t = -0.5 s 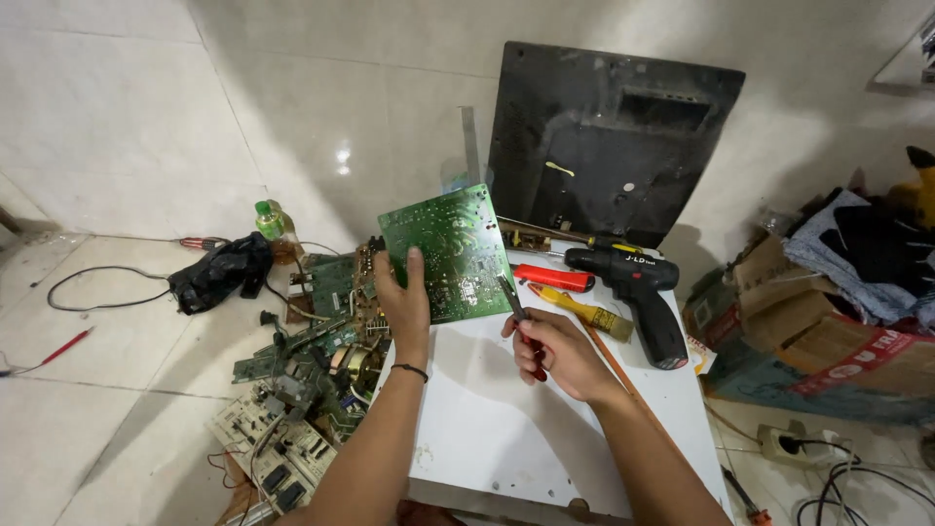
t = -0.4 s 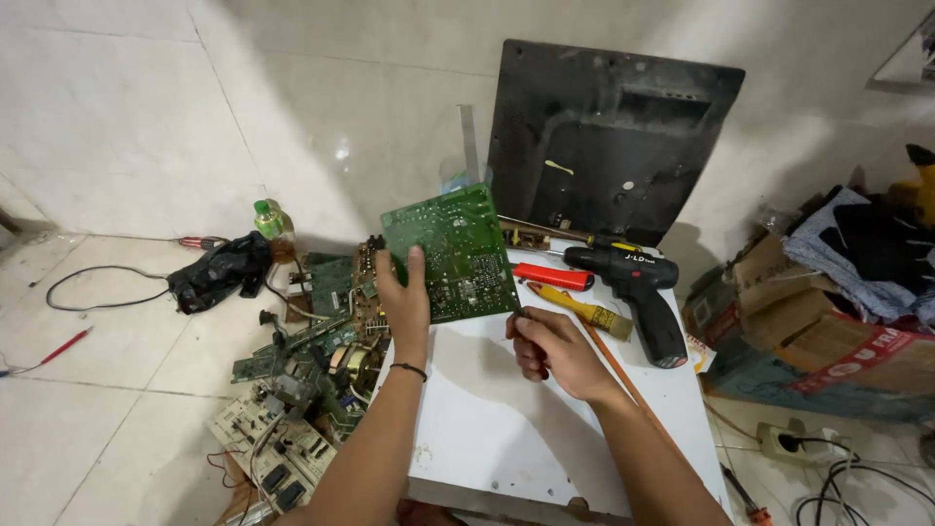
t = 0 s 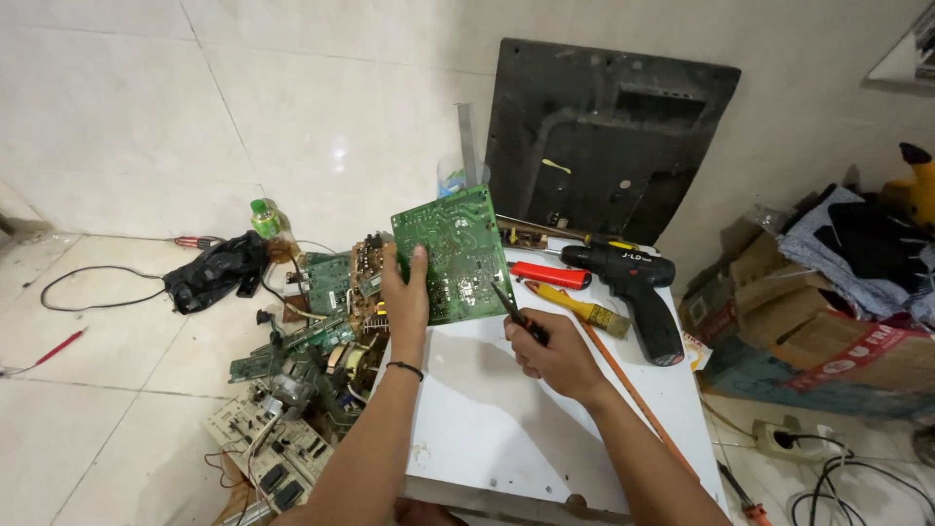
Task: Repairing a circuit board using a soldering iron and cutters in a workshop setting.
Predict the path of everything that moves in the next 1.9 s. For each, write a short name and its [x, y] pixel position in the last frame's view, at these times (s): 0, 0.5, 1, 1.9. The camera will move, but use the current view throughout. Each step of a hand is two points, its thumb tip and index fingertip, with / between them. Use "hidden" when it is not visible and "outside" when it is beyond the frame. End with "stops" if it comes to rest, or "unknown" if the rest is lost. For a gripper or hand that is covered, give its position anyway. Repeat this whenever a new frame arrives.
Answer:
red-handled cutter pliers: [520, 320] [527, 321] [553, 295] [556, 296]
left hand: [421, 235]/[389, 239] [410, 246]/[398, 248] [421, 248]/[412, 247] [441, 253]/[408, 240]
right hand: [505, 329]/[514, 348] [511, 339]/[510, 339] [529, 310]/[532, 289] [538, 304]/[538, 291]

